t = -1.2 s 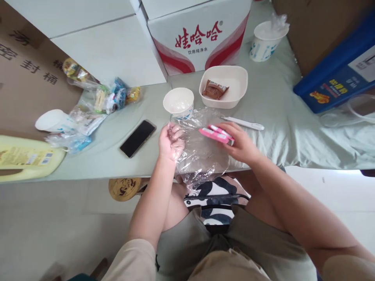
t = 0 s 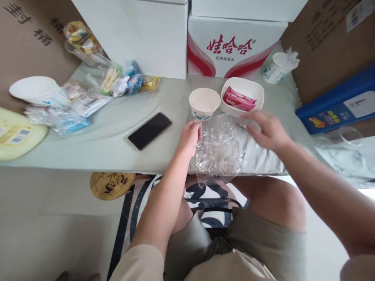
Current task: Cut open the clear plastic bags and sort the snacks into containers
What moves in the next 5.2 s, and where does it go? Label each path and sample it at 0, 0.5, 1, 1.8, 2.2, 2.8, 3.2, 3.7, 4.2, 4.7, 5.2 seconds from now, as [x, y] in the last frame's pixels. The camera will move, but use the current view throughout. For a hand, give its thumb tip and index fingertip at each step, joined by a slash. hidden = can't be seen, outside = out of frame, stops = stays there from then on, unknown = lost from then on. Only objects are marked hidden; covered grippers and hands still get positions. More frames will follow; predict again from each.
clear plastic bag: [219, 147] [234, 153] [244, 152] [239, 153] [239, 150] [238, 160] [228, 135] [233, 136] stops
left hand: [201, 124]/[199, 130] [217, 145]/[213, 138] [212, 153]/[213, 153] [206, 142]/[206, 143] [211, 142]/[210, 131] [215, 148]/[222, 134] [214, 127]/[212, 121] [218, 132]/[218, 132] [220, 134]/[215, 138] [217, 128]/[214, 134] [223, 129]/[211, 136]
right hand: [244, 125]/[237, 119] [257, 170]/[251, 167] [274, 163]/[271, 161] [274, 159]/[272, 154] [271, 159]/[269, 153] [259, 174]/[258, 158] [234, 145]/[235, 144] [247, 137]/[247, 141] [257, 129]/[252, 137] [254, 131]/[248, 133] [242, 136]/[246, 127]

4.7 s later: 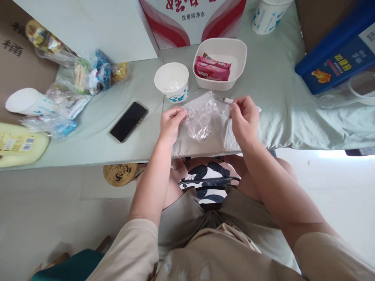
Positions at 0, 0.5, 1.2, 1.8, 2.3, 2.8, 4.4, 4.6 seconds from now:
clear plastic bag: [205, 117] [203, 118] [199, 128] [206, 118] [204, 116] [204, 120] [172, 87] [172, 88]
left hand: [187, 109]/[186, 117] [187, 110]/[180, 120] [197, 124]/[189, 106] [195, 125]/[193, 115] [198, 118]/[193, 115] [195, 120]/[187, 117] [181, 71]/[181, 68] [125, 49]/[126, 51]
right hand: [226, 106]/[223, 109] [214, 114]/[220, 103] [213, 126]/[212, 113] [214, 115]/[219, 114] [210, 118]/[212, 115] [216, 110]/[219, 110] [206, 115]/[204, 117] [203, 118]/[202, 119]

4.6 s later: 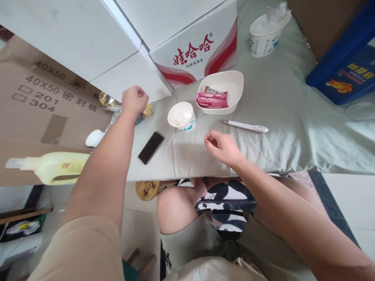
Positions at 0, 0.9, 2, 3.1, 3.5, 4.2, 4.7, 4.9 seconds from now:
yellow snack packet: [146, 112] [135, 102] [206, 136] [198, 141] [206, 146] [206, 147] [218, 141] [218, 140]
clear plastic bag: [146, 112] [135, 101] [203, 136] [194, 142] [201, 146] [196, 151] [209, 146] [208, 147]
white utility knife: [246, 126] [246, 126] [238, 124] [233, 131] stops
left hand: [148, 99]/[149, 99] [131, 100]/[125, 102] [200, 135]/[198, 129] [195, 150]/[184, 133] [184, 143]/[191, 140] [185, 146]/[183, 146] [177, 145]/[178, 140] [190, 147]/[187, 138]
right hand: [207, 143]/[206, 144] [202, 145]/[201, 146] [248, 130]/[246, 136] [244, 134]/[238, 129] [216, 150]/[213, 137] [216, 150]/[211, 147] [252, 137]/[245, 137] [239, 141]/[236, 135]

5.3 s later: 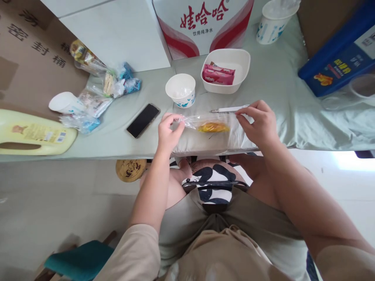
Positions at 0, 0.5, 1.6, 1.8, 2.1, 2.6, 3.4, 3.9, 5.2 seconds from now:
yellow snack packet: [213, 127] [212, 134] [242, 86] [237, 49] [229, 60] stops
clear plastic bag: [209, 127] [205, 140] [216, 129] [212, 128] [205, 128] [204, 127] [207, 126] [208, 125] [208, 131]
left hand: [182, 122]/[183, 121] [183, 140]/[186, 138] [191, 113]/[192, 116] [192, 111]/[192, 114] [188, 112]/[189, 115] [190, 134]/[189, 128] [189, 143]/[190, 133] [188, 133]/[190, 132] [181, 127]/[177, 121]
right hand: [238, 115]/[235, 115] [232, 141]/[228, 142] [232, 95]/[233, 77] [231, 53]/[238, 35] [215, 138]/[212, 125] [227, 140]/[223, 138] [236, 119]/[242, 115] [241, 109]/[250, 99] [241, 126]/[241, 111]

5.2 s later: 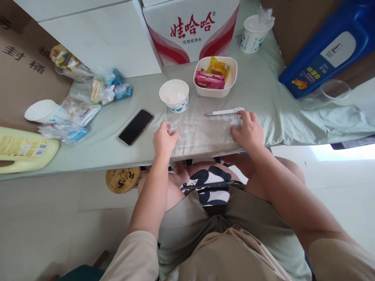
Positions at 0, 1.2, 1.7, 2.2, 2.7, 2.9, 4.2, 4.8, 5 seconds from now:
clear plastic bag: [204, 134] [210, 123] [209, 140] [212, 128] [212, 134] [205, 137] hidden hidden hidden
left hand: [177, 131]/[173, 126] [202, 130]/[205, 129] [190, 122]/[192, 134] [203, 131]/[202, 125] [192, 126]/[196, 130] [199, 132]/[196, 133] [174, 121]/[175, 128] [180, 128]/[173, 133] [174, 127]/[171, 133]
right hand: [234, 127]/[234, 114] [211, 138]/[208, 129] [220, 126]/[221, 127] [217, 123]/[221, 111] [224, 122]/[219, 127] [215, 130]/[218, 129] unknown

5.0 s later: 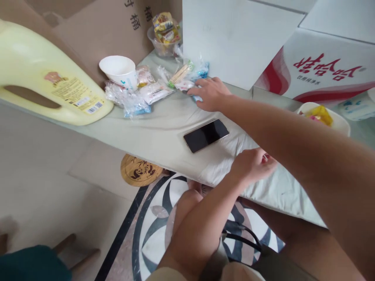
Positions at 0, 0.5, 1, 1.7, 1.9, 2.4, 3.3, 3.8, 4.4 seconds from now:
white utility knife: [317, 168] [317, 168] [317, 168] [314, 166] [313, 168] [320, 166] [331, 168] stops
silver-white snack in clear plastic bag: [186, 85] [298, 164] [307, 181] [292, 148] [295, 155] [300, 162] [282, 164] [288, 171] [294, 172]
left hand: [275, 162]/[267, 166] [303, 163]/[299, 161] [318, 183]/[299, 162] [304, 165]/[292, 137] [307, 174]/[291, 139] [313, 178]/[293, 147] [270, 156]/[267, 147] [267, 167]/[275, 158] [263, 157]/[265, 158]
right hand: [194, 102]/[190, 96] [291, 190]/[286, 192] [315, 187]/[305, 177] [324, 173]/[311, 168] [324, 176]/[302, 173] [323, 173]/[316, 165] [297, 182]/[293, 164] [302, 182]/[297, 165] [356, 190]/[343, 184]

